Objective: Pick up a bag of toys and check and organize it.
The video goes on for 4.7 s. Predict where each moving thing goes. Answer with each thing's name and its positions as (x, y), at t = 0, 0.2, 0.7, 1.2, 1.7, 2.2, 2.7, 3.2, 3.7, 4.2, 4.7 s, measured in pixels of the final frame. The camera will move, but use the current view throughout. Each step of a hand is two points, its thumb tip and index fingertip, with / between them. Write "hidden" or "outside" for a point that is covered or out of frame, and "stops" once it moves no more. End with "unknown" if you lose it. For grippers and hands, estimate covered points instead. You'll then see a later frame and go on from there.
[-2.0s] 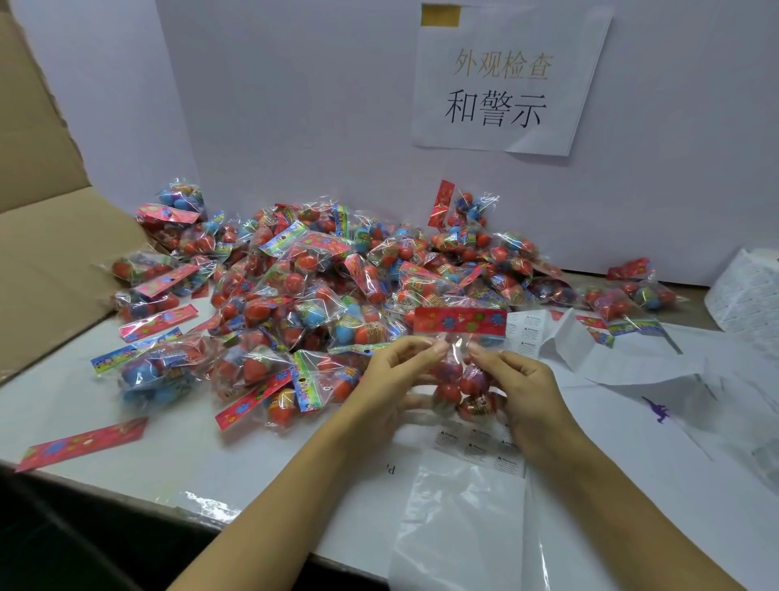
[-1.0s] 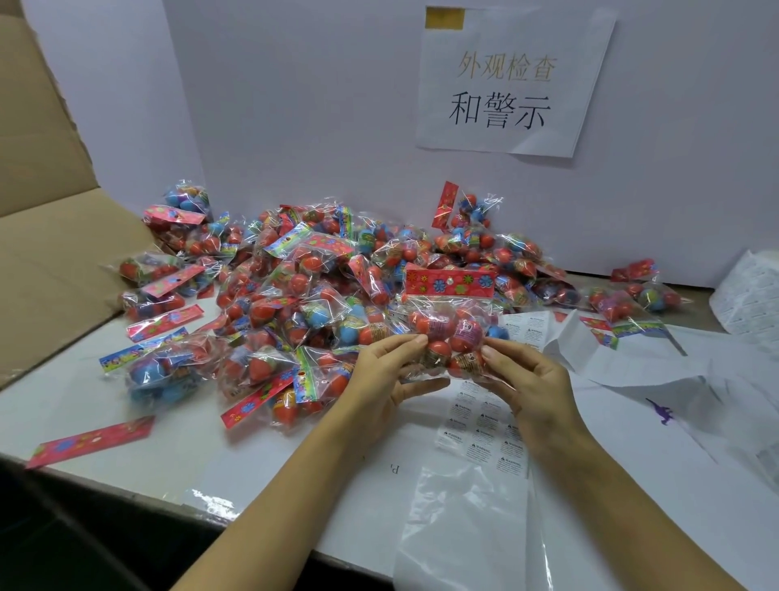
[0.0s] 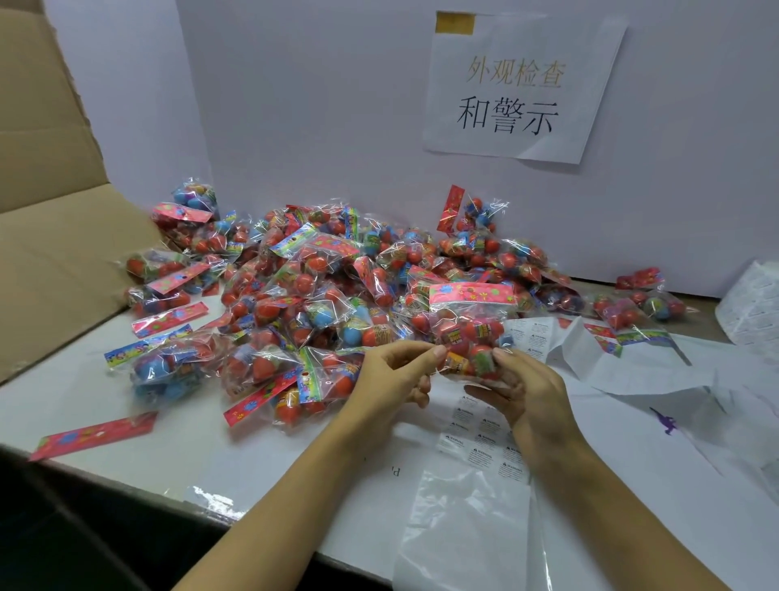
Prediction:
bag of red and pink toys with red header: (470, 333) (470, 333) (469, 333) (470, 331) (446, 326) (428, 330) (436, 326) (488, 318) (471, 336) stops
left hand: (444, 351)/(447, 359) (444, 352)/(448, 360) (443, 351)/(448, 360) (444, 353)/(437, 360) (441, 336)/(461, 354) (444, 357)/(461, 360) (450, 350)/(465, 353) (458, 353)/(453, 361) (460, 368)/(464, 386) (455, 365)/(467, 379) (444, 357)/(452, 362)
right hand: (493, 353)/(476, 352) (492, 352)/(475, 351) (491, 352)/(475, 351) (492, 351)/(478, 349) (483, 352)/(461, 326) (460, 369)/(454, 336) (440, 387)/(451, 348) (489, 353)/(473, 347) (469, 361)/(471, 389) (482, 378)/(483, 392) (501, 363)/(481, 375)

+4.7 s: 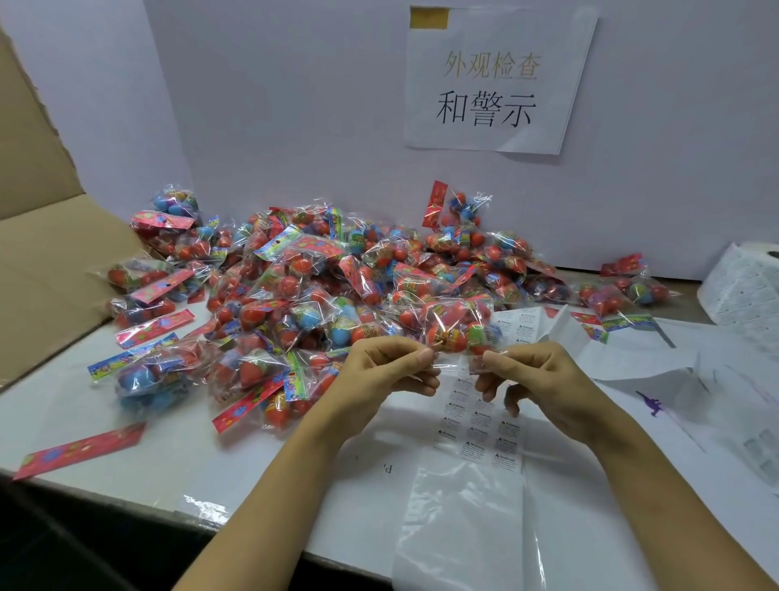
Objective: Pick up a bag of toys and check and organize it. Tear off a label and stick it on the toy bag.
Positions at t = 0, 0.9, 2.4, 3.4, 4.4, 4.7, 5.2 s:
bag of red and pink toys with red header: (458, 325) (478, 350) (437, 349) stops
long white strip of labels: (475, 448) (475, 448) (475, 448) (486, 414) (491, 429) (491, 436) (491, 436)
small white label sticker: hidden hidden hidden hidden (494, 355) (459, 367) (459, 368)
left hand: (431, 353)/(439, 357) (448, 363)/(446, 375) (403, 349)/(397, 353) (448, 394)/(452, 391) (479, 422)/(450, 428) (454, 366)/(461, 392) (458, 366)/(458, 385)
right hand: (487, 356)/(468, 368) (488, 331)/(478, 339) (442, 396)/(498, 317) (463, 363)/(484, 369) (496, 340)/(494, 354) (459, 364)/(461, 359) (460, 364)/(460, 368)

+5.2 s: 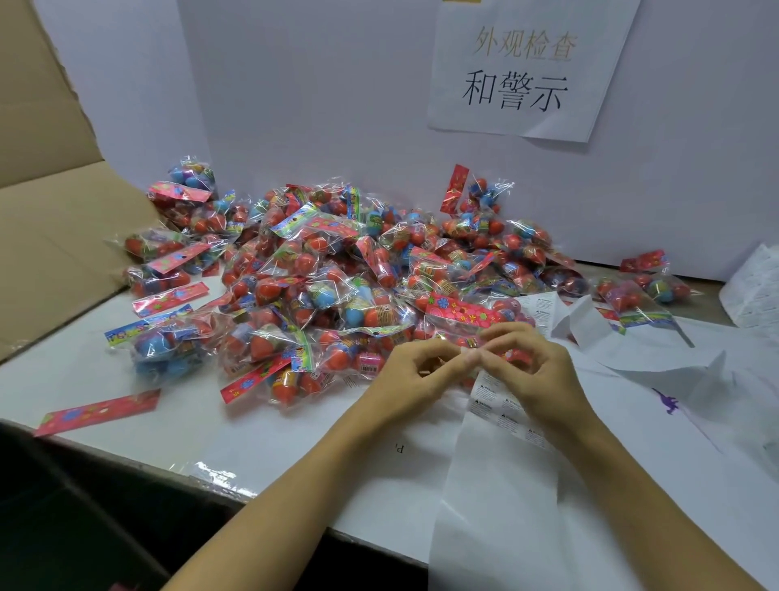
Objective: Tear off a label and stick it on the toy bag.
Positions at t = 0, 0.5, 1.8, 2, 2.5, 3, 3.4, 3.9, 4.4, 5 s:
bag of red and pink toys with red header: (453, 331) (453, 331) (458, 349) (459, 353) (477, 345) (435, 302) (442, 303) (449, 304) (443, 309) (444, 313)
small white label sticker: (476, 353) (468, 355) (528, 300) (524, 298) (539, 295) (516, 313) (476, 337) (462, 352) stops
left hand: (475, 351)/(473, 371) (471, 374)/(467, 358) (440, 327)/(447, 336) (447, 329)/(445, 344) (477, 370)/(464, 338) (453, 341)/(433, 311) (447, 343)/(438, 315) (454, 347)/(447, 318) (465, 366)/(444, 322) (465, 358)/(445, 313)
right hand: (477, 350)/(476, 354) (473, 353)/(474, 354) (476, 338)/(525, 298) (474, 344)/(520, 300) (491, 334)/(537, 299) (523, 318)/(521, 318) (482, 344)/(482, 337) (469, 354)/(471, 350) (474, 344)/(473, 346) (470, 345)/(479, 342)

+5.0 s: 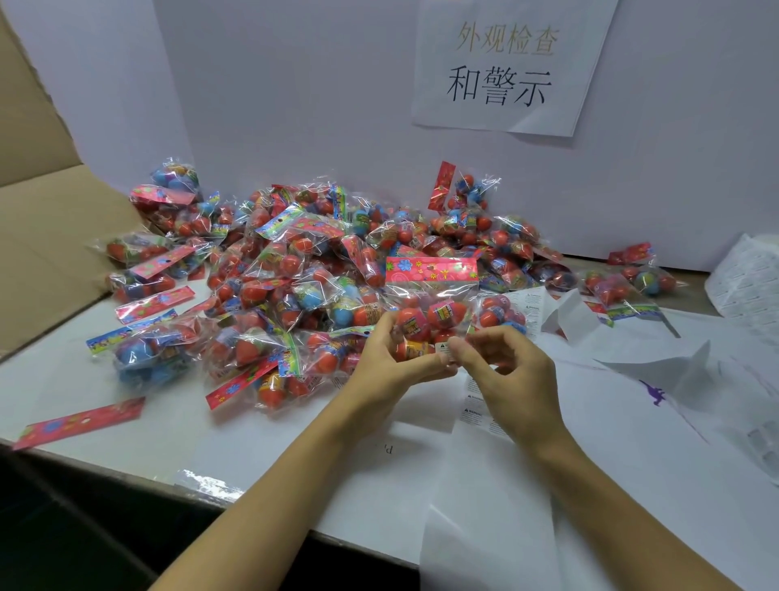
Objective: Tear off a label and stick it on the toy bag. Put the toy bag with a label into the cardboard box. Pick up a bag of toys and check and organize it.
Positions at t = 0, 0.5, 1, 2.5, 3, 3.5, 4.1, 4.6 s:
bag of red and pink toys with red header: (428, 312) (426, 312) (420, 311) (573, 440) outside hidden hidden hidden
small white label sticker: (446, 353) (443, 352) (441, 343) (603, 474) hidden hidden hidden hidden
right hand: (456, 344)/(466, 340) (456, 343)/(457, 341) (446, 354)/(454, 329) (596, 463)/(595, 472) outside outside (453, 362)/(451, 358) (469, 365)/(478, 347)

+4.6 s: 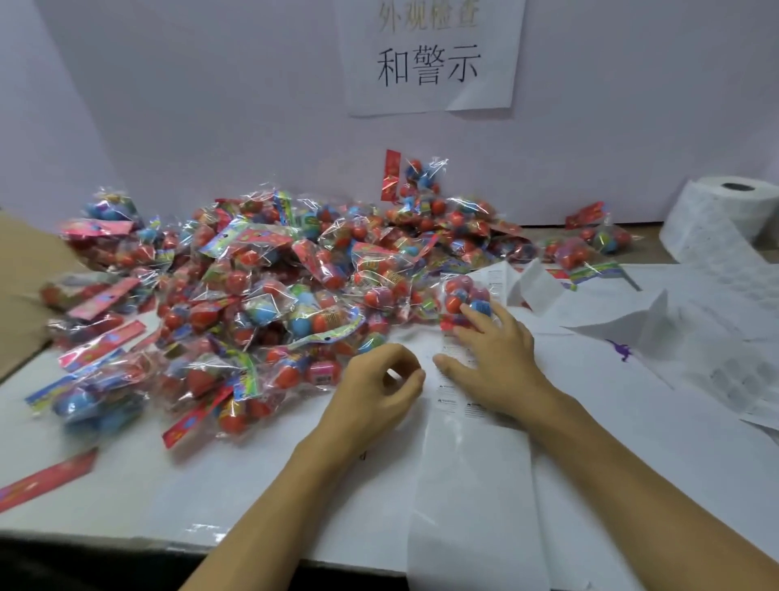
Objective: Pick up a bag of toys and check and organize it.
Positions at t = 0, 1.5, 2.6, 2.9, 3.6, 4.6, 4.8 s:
bag of red and blue toys with red header: (466, 305) (411, 331) (439, 306) (396, 301) (407, 306) (408, 297) (404, 300)
left hand: (416, 372)/(417, 376) (406, 332)/(413, 335) (416, 343)/(412, 311) (397, 325)/(412, 316) (424, 355)/(421, 331) (390, 320)/(419, 312) (412, 338)/(419, 335)
right hand: (438, 353)/(446, 333) (434, 332)/(433, 327) (462, 302)/(429, 308) (438, 319)/(434, 318) (417, 345)/(425, 369) (447, 311)/(421, 359) (429, 333)/(444, 363)

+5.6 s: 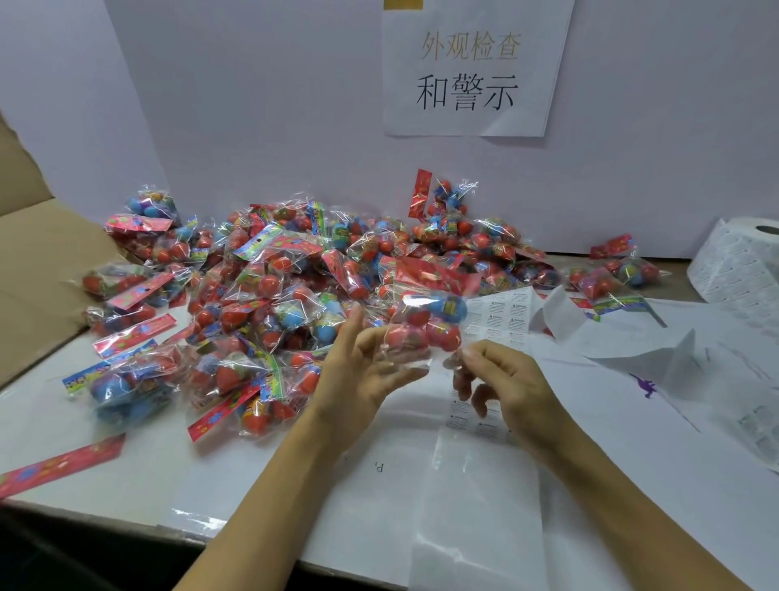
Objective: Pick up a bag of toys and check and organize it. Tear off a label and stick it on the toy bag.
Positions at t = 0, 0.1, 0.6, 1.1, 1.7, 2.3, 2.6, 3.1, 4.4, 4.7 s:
bag of red and blue toys with red header: (425, 316) (414, 336) (441, 372) (397, 357) (396, 342) (396, 342) (396, 342) (396, 342) (396, 342) (393, 354)
long white strip of labels: (483, 428) (483, 428) (483, 428) (483, 428) (484, 432) (484, 436) (495, 435) (481, 402) (482, 441) (482, 441)
small white label sticker: hidden hidden hidden hidden hidden hidden hidden (451, 378) (447, 359) (518, 292)
left hand: (373, 305)/(418, 327) (388, 317)/(409, 327) (428, 354)/(422, 332) (423, 358)/(420, 344) (469, 426)/(452, 421) (453, 415)/(462, 369) (468, 393)/(453, 381) (453, 380)/(458, 383) (446, 364)/(455, 382) (413, 361)/(371, 322)
right hand: (465, 355)/(446, 375) (462, 367)/(446, 394) (452, 350)/(444, 367) (480, 356)/(465, 368) (469, 404)/(448, 376) (464, 413)/(440, 393) (468, 392)/(451, 364) (457, 377)/(455, 381) (446, 365)/(449, 354) (507, 316)/(520, 291)

